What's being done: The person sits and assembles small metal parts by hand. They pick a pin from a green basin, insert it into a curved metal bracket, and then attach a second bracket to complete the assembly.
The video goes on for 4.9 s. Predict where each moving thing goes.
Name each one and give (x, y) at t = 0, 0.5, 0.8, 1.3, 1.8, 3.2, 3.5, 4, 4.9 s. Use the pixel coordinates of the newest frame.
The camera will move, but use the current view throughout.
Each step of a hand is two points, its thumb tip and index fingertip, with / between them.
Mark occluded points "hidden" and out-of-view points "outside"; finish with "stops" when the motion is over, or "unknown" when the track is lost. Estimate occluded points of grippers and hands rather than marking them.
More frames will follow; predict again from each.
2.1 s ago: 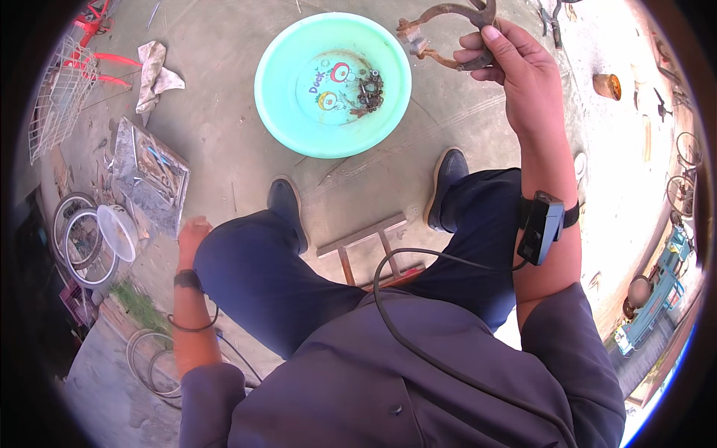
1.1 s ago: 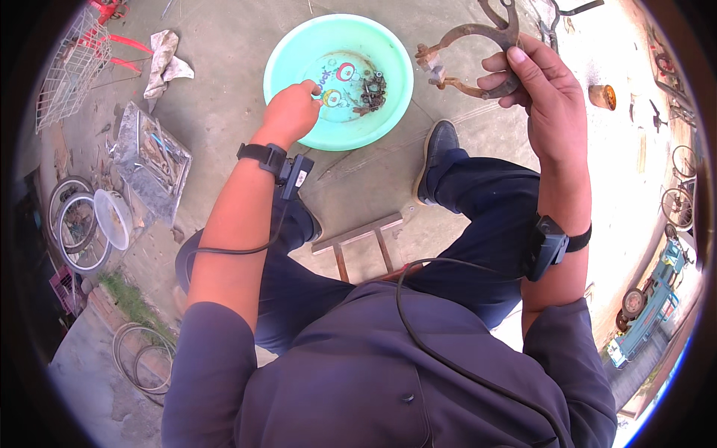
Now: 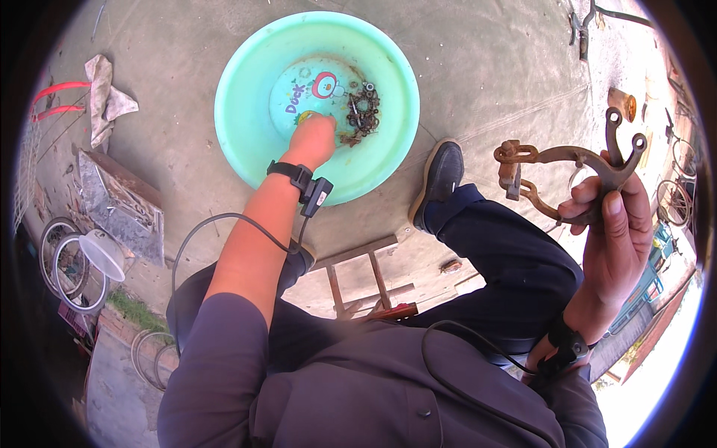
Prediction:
rusty curved brake caliper arms: (594, 166) (585, 178) (571, 215) (496, 229) (350, 239) (266, 310) (271, 307) (321, 289) (338, 329)
double-coil wire spring: hidden hidden (307, 127) (232, 292) (227, 347) (284, 313) (291, 311) (343, 298) (368, 326)
left hand: (323, 135)/(328, 130) (323, 136)/(327, 134) (300, 129)/(303, 123) (171, 319)/(188, 287) (158, 352)/(176, 337) (226, 333)/(222, 306) (231, 332)/(229, 303) (301, 308)/(284, 266) (299, 358)/(315, 307)
right hand: (616, 196)/(603, 155) (606, 211)/(597, 164) (588, 250)/(585, 202) (528, 262)/(510, 192) (396, 275)/(364, 206) (306, 316)/(279, 277) (315, 315)/(287, 276) (358, 318)/(327, 277) (377, 341)/(348, 305)

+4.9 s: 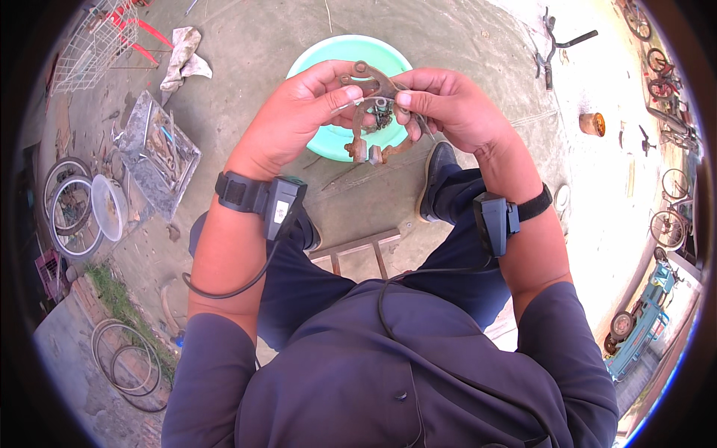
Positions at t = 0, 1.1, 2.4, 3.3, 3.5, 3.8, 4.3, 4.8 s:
rusty curved brake caliper arms: (379, 87) (374, 96) (332, 70) (221, 73) (219, 72) (219, 77) (217, 79) (222, 67)
double-coil wire spring: (394, 101) (388, 112) (410, 83) (394, 106) (391, 101) (387, 92) (377, 75) (366, 54)
long metal pivot bolt: hidden hidden hidden (380, 116) (380, 116) (380, 116) (377, 114) (351, 49)
left hand: (355, 86)/(369, 74) (361, 101)/(363, 94) (313, 76)/(315, 71) (205, 85)/(208, 78) (204, 84)/(208, 78) (203, 85)/(206, 79) (203, 88)/(205, 81) (203, 82)/(206, 74)
right hand: (401, 95)/(383, 91) (390, 106)/(375, 99) (415, 88)/(397, 82) (388, 108)/(392, 108) (384, 119)/(390, 120) (378, 124)/(389, 127) (374, 121)/(383, 121) (354, 56)/(349, 58)

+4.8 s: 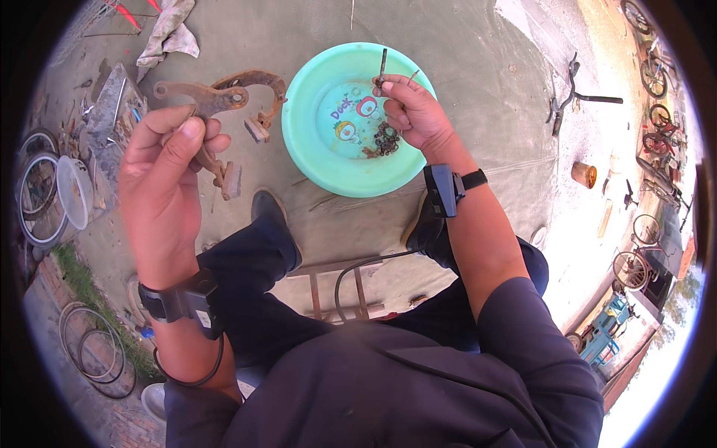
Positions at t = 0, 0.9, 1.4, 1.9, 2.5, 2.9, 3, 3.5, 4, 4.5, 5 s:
rusty curved brake caliper arms: (217, 101) (349, 127) (363, 107) (353, 110) (344, 106) (346, 108) (346, 109) (358, 112) (380, 123) (396, 133) (389, 120)
double-coil wire spring: (401, 86) (548, 197) (540, 181) (527, 179) (522, 173) (522, 172) (522, 172) (525, 178) (484, 183) (473, 188) (506, 200)
long metal pivot bolt: (382, 71) (518, 149) (503, 133) (489, 129) (490, 117) (491, 116) (492, 116) (479, 124) (409, 153) (411, 157) (410, 146)
left hand: (186, 126)/(190, 108) (299, 150)/(301, 124) (320, 125)/(323, 104) (313, 127)/(316, 109) (305, 129)/(307, 103) (305, 130)/(309, 105) (305, 130)/(308, 107) (320, 134)/(324, 110) (356, 140)/(355, 120) (371, 147)/(371, 129) (355, 139)/(356, 119)
right hand: (387, 86)/(378, 84) (515, 188)/(503, 168) (507, 173)/(495, 157) (496, 170)/(481, 154) (505, 156)/(472, 132) (506, 153)/(472, 129) (507, 152)/(472, 128) (494, 164)/(475, 152) (435, 185)/(432, 160) (428, 187)/(435, 162) (466, 204)/(461, 160)

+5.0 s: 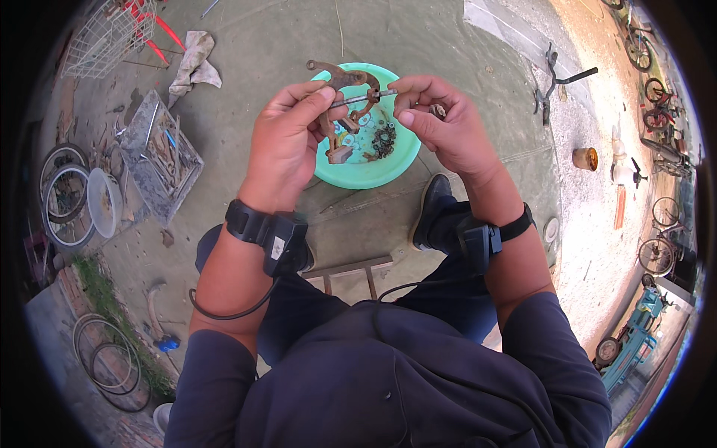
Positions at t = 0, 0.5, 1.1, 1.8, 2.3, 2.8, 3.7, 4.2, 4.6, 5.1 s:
rusty curved brake caliper arms: (344, 80) (352, 84) (358, 96) (356, 90) (365, 97) (381, 115) (372, 106) (373, 108) (378, 111) (379, 116)
double-coil wire spring: (435, 110) (434, 101) (434, 85) (433, 87) (434, 83) (431, 85) (401, 85) (403, 84) (404, 88) (401, 98)
long metal pivot bolt: (364, 97) (368, 101) (379, 91) (377, 87) (382, 92) (384, 99) (372, 92) (374, 93) (381, 99) (379, 106)
left hand: (324, 92)/(325, 83) (332, 97)/(333, 90) (342, 103)/(344, 97) (338, 100)/(342, 93) (343, 103)/(349, 98) (359, 113)/(365, 110) (352, 106)/(357, 104) (355, 110)/(356, 105) (362, 115)/(361, 109) (364, 121)/(362, 113)
right hand: (401, 115)/(392, 91) (400, 97)/(391, 87) (406, 86)/(397, 73) (404, 86)/(397, 75) (412, 86)/(402, 78) (407, 86)/(397, 78) (408, 84)/(397, 78) (409, 86)/(401, 81) (409, 90)/(401, 84) (402, 97)/(390, 92)

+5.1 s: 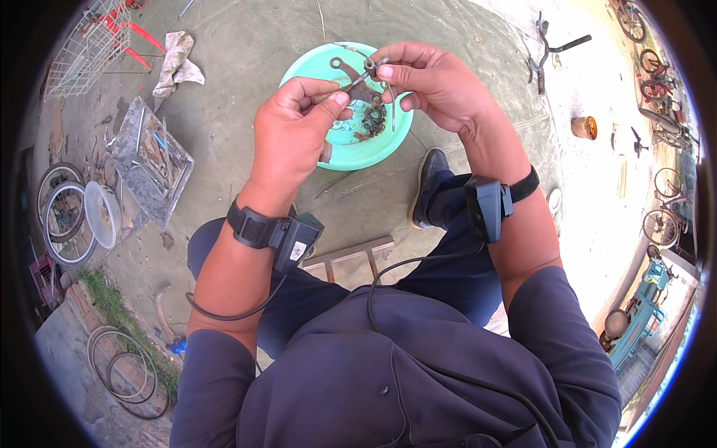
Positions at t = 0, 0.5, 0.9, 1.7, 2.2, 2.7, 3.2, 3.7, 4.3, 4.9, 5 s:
rusty curved brake caliper arms: (358, 91) (361, 95) (364, 98) (364, 95) (359, 93) (354, 90) (353, 90) (370, 110) (369, 107) (371, 121) (372, 121)
double-coil wire spring: (380, 71) (382, 76) (383, 80) (386, 85) (388, 86) (387, 84) (390, 82) (390, 83) (391, 77) (405, 79) (402, 82)
long metal pivot bolt: (357, 81) (360, 86) (364, 90) (369, 92) (372, 93) (371, 90) (372, 90) (373, 98) (370, 94) (375, 103) (375, 103)
left hand: (342, 98)/(340, 90) (345, 100)/(343, 95) (347, 103)/(347, 99) (350, 109)/(346, 100) (352, 108)/(346, 100) (352, 108)/(344, 100) (351, 107)/(342, 100) (353, 108)/(353, 104) (350, 105)/(351, 100) (349, 109)/(354, 113) (349, 110)/(355, 114)
right hand: (381, 69)/(368, 65) (386, 74)/(369, 68) (388, 78)/(373, 73) (391, 77)/(379, 78) (392, 75)/(378, 77) (392, 70)/(379, 71) (395, 68)/(380, 70) (396, 77)/(383, 79) (399, 66)/(385, 66) (418, 79)/(403, 77) (414, 81)/(399, 79)

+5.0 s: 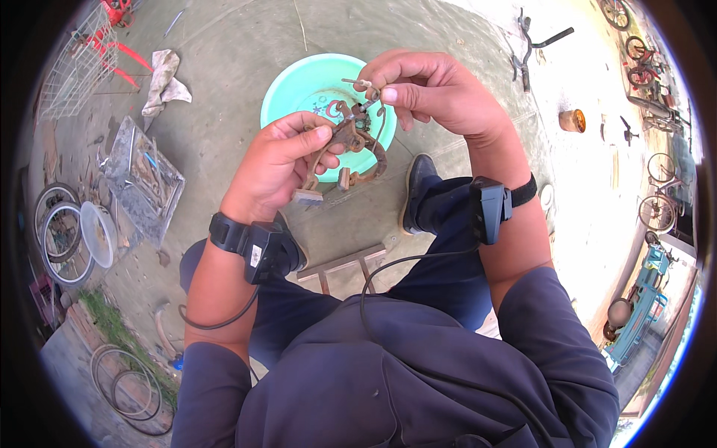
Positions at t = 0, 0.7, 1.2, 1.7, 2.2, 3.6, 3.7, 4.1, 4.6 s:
rusty curved brake caliper arms: (348, 133) (348, 135) (342, 132) (346, 134) (329, 120) (288, 89) (286, 87) (309, 93) (326, 100)
double-coil wire spring: (373, 93) (355, 107) (352, 101) (354, 101) (394, 84) (368, 96) (368, 101) (343, 124) (345, 115)
long metal pivot bolt: (351, 115) (341, 122) (342, 114) (344, 113) (382, 94) (362, 105) (358, 115) (337, 142) (337, 130)
left hand: (325, 124)/(332, 127) (323, 123)/(333, 130) (317, 120)/(328, 125) (316, 120)/(328, 123) (301, 110)/(313, 113) (266, 96)/(268, 93) (265, 96)/(267, 92) (289, 102)/(288, 94) (307, 109)/(308, 102)
right hand: (385, 91)/(370, 91) (356, 105)/(346, 104) (360, 100)/(342, 94) (362, 97)/(346, 90) (400, 78)/(383, 69) (374, 93)/(360, 81) (374, 95)/(357, 80) (349, 113)/(329, 99) (351, 106)/(337, 103)

